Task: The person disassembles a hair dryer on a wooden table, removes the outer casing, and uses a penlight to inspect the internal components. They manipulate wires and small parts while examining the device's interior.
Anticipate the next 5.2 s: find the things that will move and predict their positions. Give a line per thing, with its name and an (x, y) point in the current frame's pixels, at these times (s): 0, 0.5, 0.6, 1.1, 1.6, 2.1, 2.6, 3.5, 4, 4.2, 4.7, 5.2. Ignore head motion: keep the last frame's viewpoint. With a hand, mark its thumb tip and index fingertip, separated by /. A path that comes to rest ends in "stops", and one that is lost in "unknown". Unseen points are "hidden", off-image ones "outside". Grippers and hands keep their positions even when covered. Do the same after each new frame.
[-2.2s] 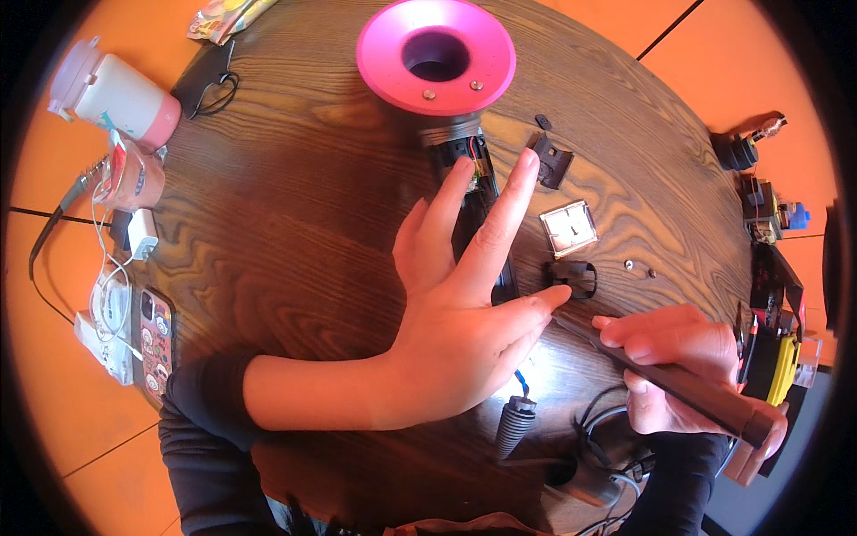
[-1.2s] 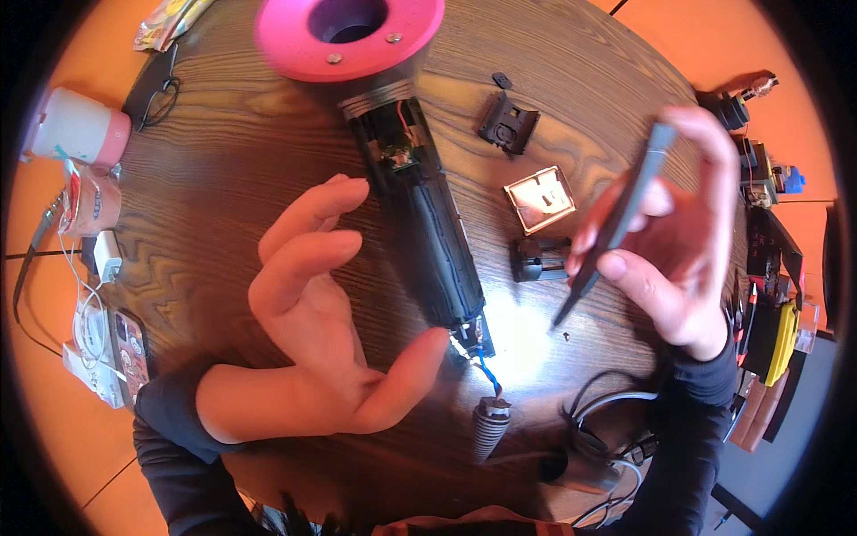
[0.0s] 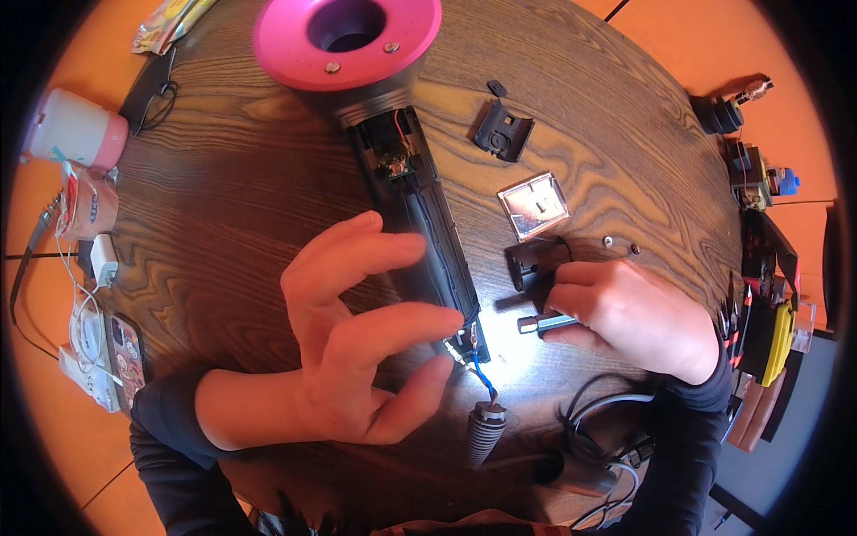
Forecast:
pink and black hair dryer: (396, 163) (396, 163) (396, 163) (396, 163) (396, 163) (395, 164) (391, 165) (384, 167) (377, 166) (384, 169) (370, 177) (388, 174)
dark gray pen-shaped screwdriver: (573, 318) (582, 314) (582, 317) (550, 366) (566, 310) (593, 292) (641, 245) (633, 239) (637, 241) (636, 242) (629, 260) (619, 269)
left hand: (439, 356)/(448, 313) (442, 359)/(454, 332) (443, 360)/(464, 335) (460, 405)/(485, 396) (465, 411)/(473, 388) (449, 393)/(476, 375) (433, 327)/(454, 312) (441, 314)/(451, 303) (426, 311)/(439, 302) (430, 314)/(441, 300) (443, 339)/(453, 318) (437, 349)/(465, 327)
right hand: (558, 341)/(563, 316) (572, 330)/(569, 312) (565, 336)/(564, 319) (512, 417)/(513, 399) (576, 346)/(537, 192) (595, 303)/(631, 168) (677, 250)/(738, 148) (676, 242)/(736, 148) (687, 245)/(742, 147) (687, 248)/(740, 152) (674, 264)/(734, 164) (671, 262)/(716, 164)

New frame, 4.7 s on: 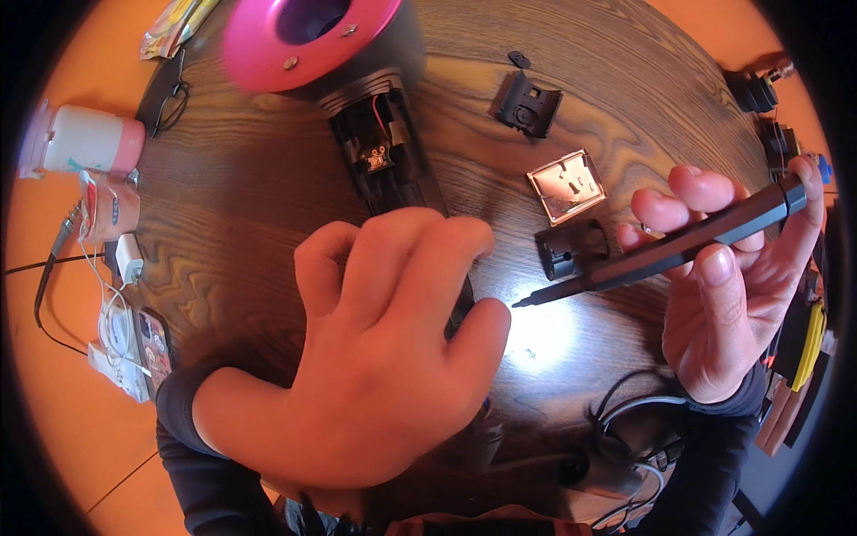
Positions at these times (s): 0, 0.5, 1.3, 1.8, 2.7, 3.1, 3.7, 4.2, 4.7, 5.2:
pink and black hair dryer: (383, 161) (401, 156) (384, 160) (385, 160) (385, 150) (373, 153) (383, 156) (365, 161) stops
dark gray pen-shaped screwdriver: (669, 249) (658, 259) (651, 235) (653, 231) (631, 217) (632, 222) (637, 222) (613, 238) (559, 337) (586, 392)
tiny black screw: hidden hidden hidden hidden hidden hidden hidden (478, 322) (489, 340) (502, 362)
left hand: (467, 332)/(476, 311) (457, 344)/(485, 323) (458, 312)/(471, 290) (470, 324)/(489, 300) (462, 313)/(472, 294) (446, 317)/(462, 291) (403, 312)/(458, 319) (411, 307)/(454, 298) (365, 286)/(430, 300) (431, 343)/(461, 323)
right hand: (719, 256)/(779, 143) (715, 254)/(760, 142) (693, 224)/(740, 127) (692, 218)/(732, 117) (678, 192)/(702, 96) (686, 198)/(707, 98) (693, 196)/(709, 100) (609, 252)/(598, 171) (520, 336)/(500, 311) (530, 364)/(522, 349)

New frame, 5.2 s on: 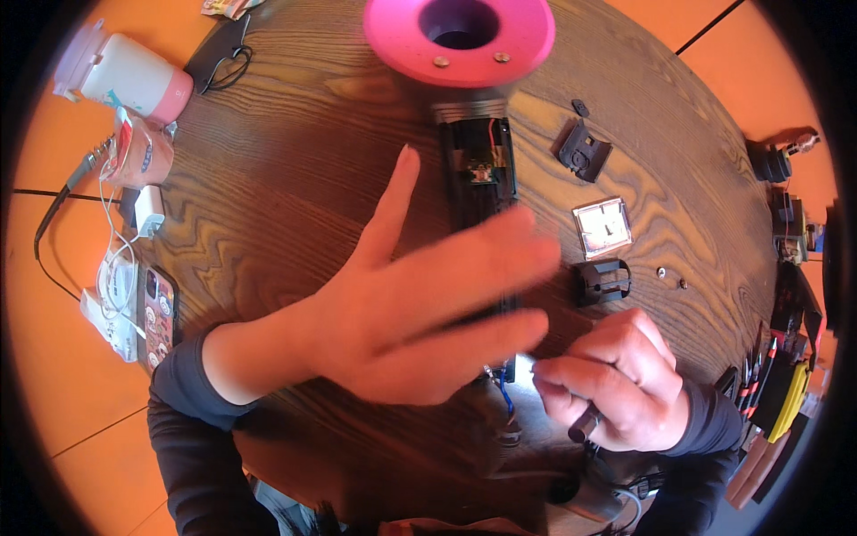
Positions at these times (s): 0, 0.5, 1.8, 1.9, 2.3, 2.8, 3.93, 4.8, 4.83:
dark gray pen-shaped screwdriver: (599, 406) (592, 445) (661, 348) (668, 363) (665, 415) (642, 418) (617, 497) (640, 485) (642, 483)
left hand: (478, 345)/(517, 328) (487, 419)/(499, 426) (477, 375)/(494, 379) (477, 367)/(493, 370) (480, 366)/(494, 366) (477, 366)/(487, 370) (471, 397)/(487, 384) (492, 383)/(500, 376) (492, 382)/(502, 373)
right hand: (549, 378)/(551, 362) (538, 418)/(538, 412) (674, 386)/(695, 371) (677, 413)/(697, 384) (693, 473)/(732, 419) (633, 462)/(690, 432) (547, 454)/(546, 446) (561, 453)/(553, 432) (567, 449)/(558, 429)

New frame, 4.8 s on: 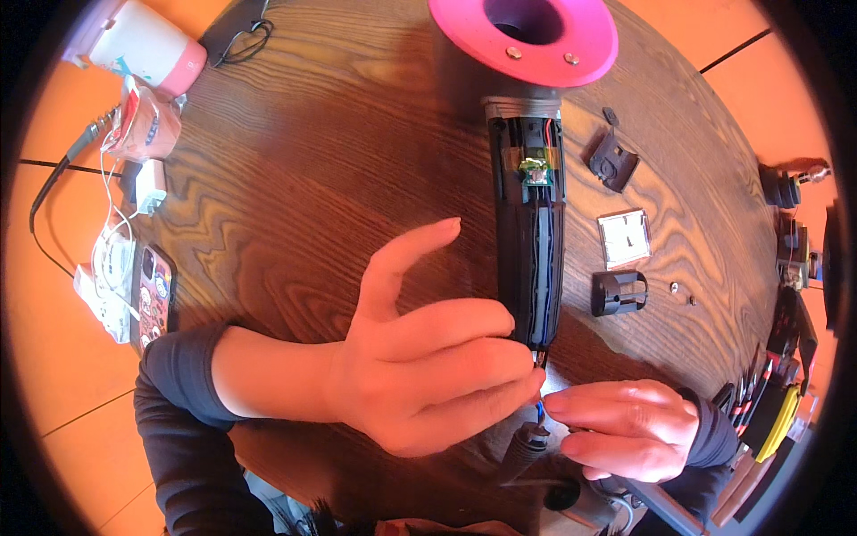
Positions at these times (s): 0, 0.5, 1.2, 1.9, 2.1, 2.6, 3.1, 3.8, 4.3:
dark gray pen-shaped screwdriver: (648, 493) (692, 371) (666, 405) (693, 361) (691, 373) (683, 394) (660, 415) (645, 425) (686, 426)
left hand: (507, 388)/(520, 380) (498, 318)/(440, 161) (508, 315)/(459, 154) (522, 311)/(476, 153) (566, 389)/(601, 306) (635, 385)/(655, 359) (608, 392)/(638, 361) (599, 396)/(631, 370) (561, 347)/(513, 200)
right hand: (576, 458)/(572, 438) (638, 363)/(613, 340) (592, 368)/(589, 335) (591, 356)/(641, 331) (588, 359)/(615, 339) (611, 383)/(638, 319) unknown

